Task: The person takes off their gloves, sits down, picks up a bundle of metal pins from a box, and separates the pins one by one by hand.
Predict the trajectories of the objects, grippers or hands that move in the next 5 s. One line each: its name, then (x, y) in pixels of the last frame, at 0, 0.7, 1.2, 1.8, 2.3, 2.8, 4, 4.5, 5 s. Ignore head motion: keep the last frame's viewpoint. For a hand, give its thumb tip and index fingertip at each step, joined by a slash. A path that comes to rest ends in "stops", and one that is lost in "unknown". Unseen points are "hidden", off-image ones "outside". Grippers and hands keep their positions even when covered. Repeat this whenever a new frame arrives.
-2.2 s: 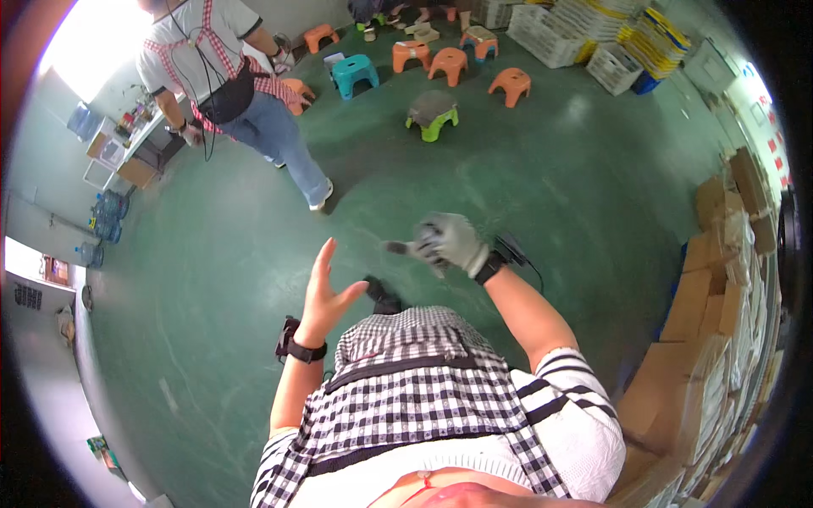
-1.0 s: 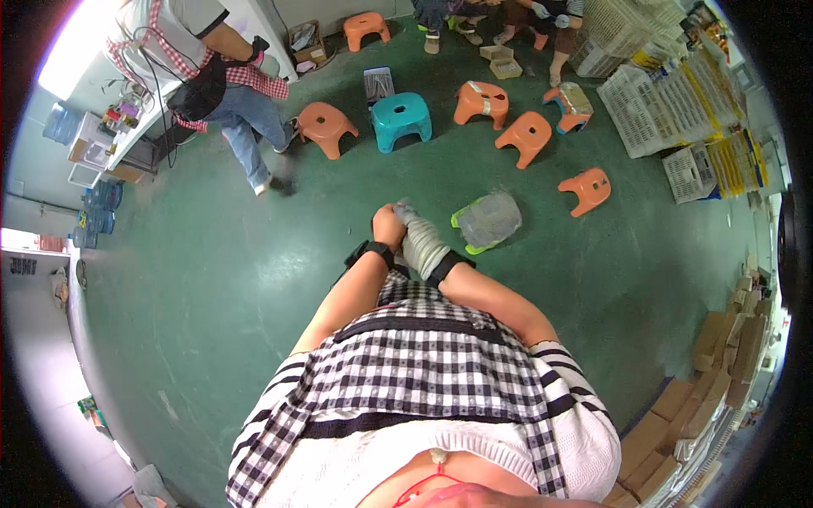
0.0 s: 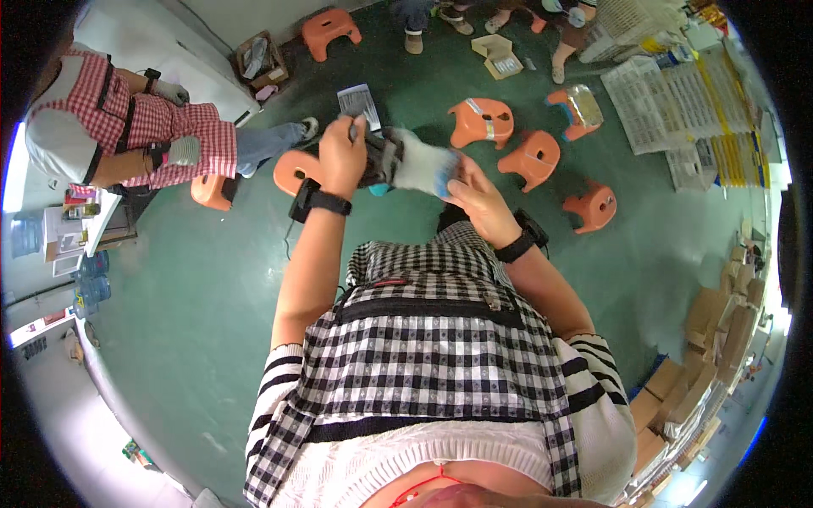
pair of grey work gloves: (400, 161) (447, 51) (446, 5) outside (326, 21) (363, 32) (318, 4) (333, 7) outside
left hand: (361, 117)/(353, 123) (420, 57)/(412, 52) (425, 13)/(437, 8) outside (317, 23)/(313, 30) (371, 27)/(363, 47) outside outside outside
right hand: (454, 183)/(450, 156) (527, 18)/(524, 6) (467, 11)/(453, 0) outside outside outside (261, 21)/(262, 32) (280, 18)/(287, 28) (263, 17)/(277, 21)

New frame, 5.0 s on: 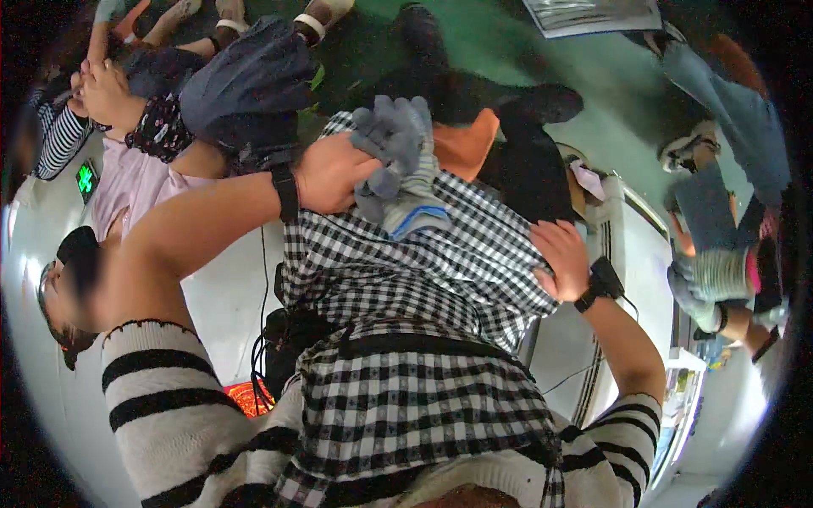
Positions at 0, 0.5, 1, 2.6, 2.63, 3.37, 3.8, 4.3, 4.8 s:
pair of grey work gloves: (399, 165) (404, 155) (414, 154) (526, 51) (522, 55) (525, 106) (540, 57) (483, 49) (485, 28)
left hand: (362, 185)/(380, 170) (357, 176)/(378, 163) (384, 161)/(399, 155) (536, 71)/(554, 60) (523, 68)/(539, 56) (546, 62)/(566, 46) (538, 40)/(554, 16) (472, 29)/outside (470, 35)/(486, 3)
right hand: (537, 271)/(535, 235) (556, 272)/(556, 241) (558, 255)/(565, 231) (556, 74)/(597, 37) (552, 70)/(592, 32) (520, 179)/(575, 178) (338, 385)/(324, 394) (372, 410)/(359, 413) (375, 372)/(361, 370)

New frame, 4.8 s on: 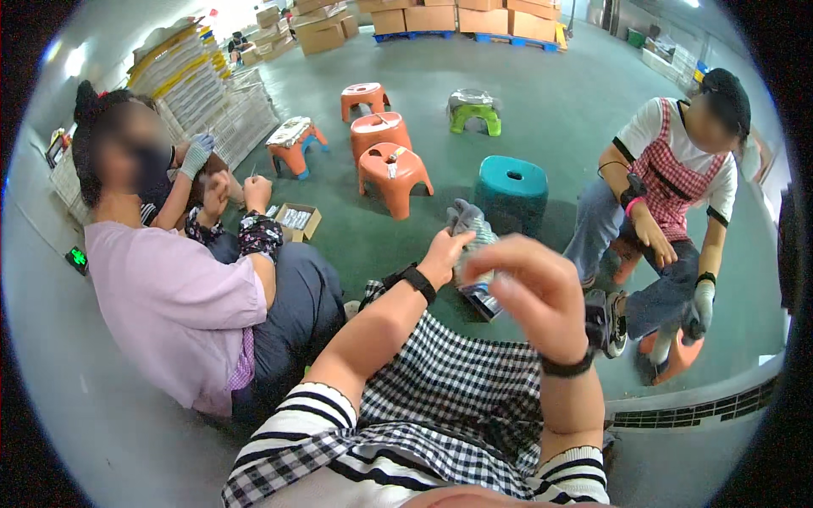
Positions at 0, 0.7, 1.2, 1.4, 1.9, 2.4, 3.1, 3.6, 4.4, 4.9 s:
pair of grey work gloves: (473, 234) (470, 231) (477, 228) (522, 226) (544, 230) (545, 228) (541, 227) (540, 227) stops
left hand: (469, 232)/(471, 225) (471, 223)/(479, 220) (468, 216)/(476, 210) (478, 227)/(472, 217) (548, 486)/(629, 465) (616, 447)/(616, 456) unknown
right hand: (492, 285)/(477, 268) (469, 270)/(488, 232) (482, 255)/(506, 219) (527, 233)/(545, 208) (556, 221)/(564, 210) (560, 218)/(566, 206) (557, 219)/(564, 208) (554, 220)/(561, 208) (548, 219)/(554, 209) (547, 219)/(553, 207)

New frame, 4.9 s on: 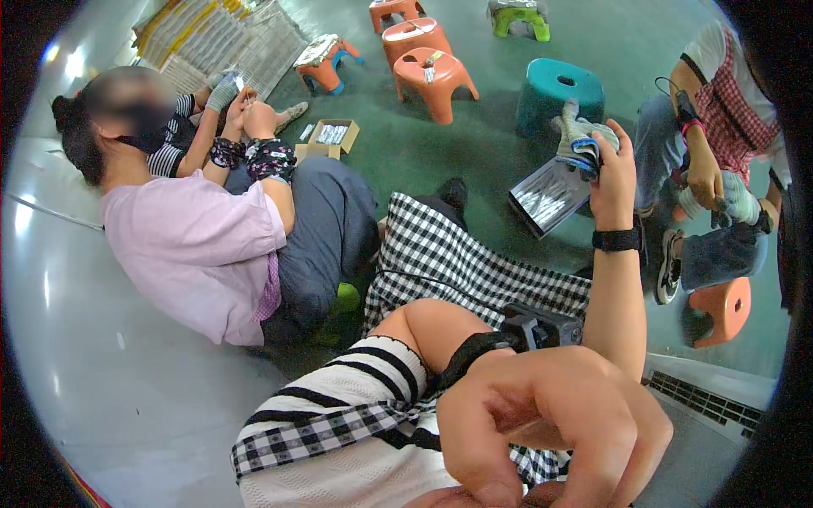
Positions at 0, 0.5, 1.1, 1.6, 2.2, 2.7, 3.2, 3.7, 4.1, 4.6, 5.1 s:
pair of grey work gloves: (582, 140) (577, 137) (580, 138) (578, 142) (576, 143) (583, 154) (576, 153) (543, 159) (536, 161) (533, 154) (546, 152)
left hand: outside outside outside outside (641, 352)/(659, 341) (588, 158)/(593, 142) (534, 143)/(531, 144) (530, 134)/(558, 157) (544, 152)/(556, 171) (530, 147)/(542, 151) (544, 146)/(555, 149)
right hand: (597, 131)/(605, 119) (593, 128)/(600, 115) (592, 132)/(599, 120) (594, 133)/(602, 120) (587, 138)/(595, 121) (580, 140)/(591, 126) (583, 144)/(592, 129) (552, 149)/(563, 131) (548, 153)/(561, 137) (540, 150)/(551, 133) (553, 150)/(562, 136)

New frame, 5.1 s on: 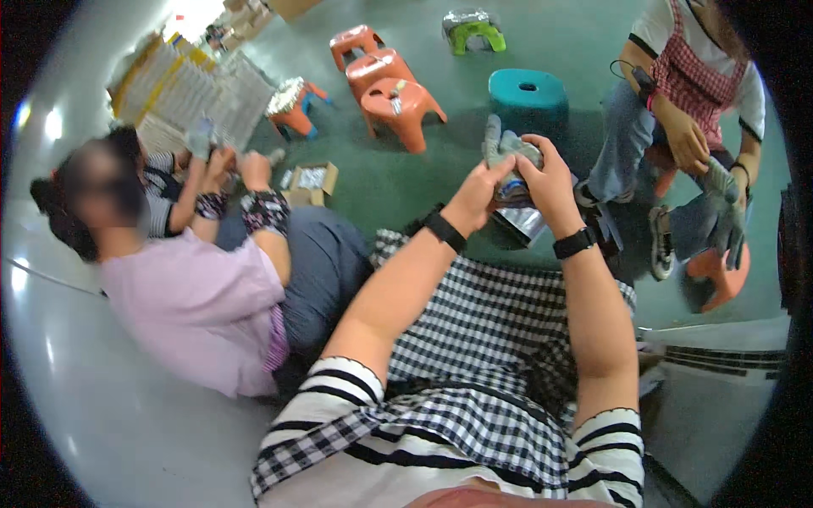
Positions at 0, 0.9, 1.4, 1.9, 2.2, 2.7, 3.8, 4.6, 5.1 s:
left hand: (508, 155)/(519, 156) (506, 157)/(518, 158) (499, 160)/(511, 162) (494, 158)/(502, 163) (500, 163)/(507, 164) (506, 169)/(515, 167) stops
right hand: (517, 157)/(523, 142) (513, 159)/(523, 141) (510, 162)/(520, 142) (504, 169)/(515, 145) (505, 175)/(513, 150) (509, 182)/(514, 157) stops

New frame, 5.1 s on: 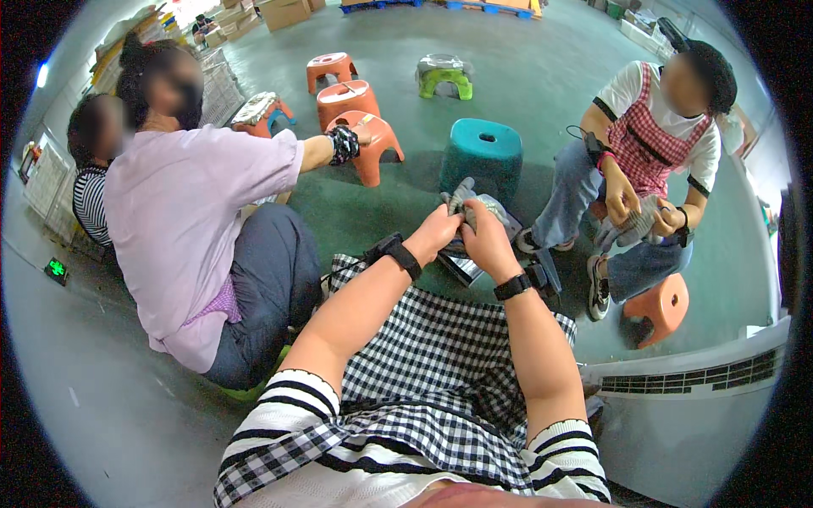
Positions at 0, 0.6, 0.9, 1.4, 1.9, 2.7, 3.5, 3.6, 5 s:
left hand: (462, 214)/(469, 211) (462, 215)/(470, 213) (471, 216)/(480, 213) (469, 216)/(469, 216) (466, 217)/(467, 216) (470, 218)/(467, 215) (471, 218)/(467, 216) (472, 218)/(467, 216) (341, 454)/(346, 434)
right hand: (467, 225)/(470, 202) (467, 225)/(470, 201) (470, 224)/(472, 203) (471, 226)/(469, 201) (469, 226)/(465, 201) (471, 227)/(467, 203) (473, 226)/(466, 202) (474, 227)/(467, 203) (464, 201)/(464, 181)

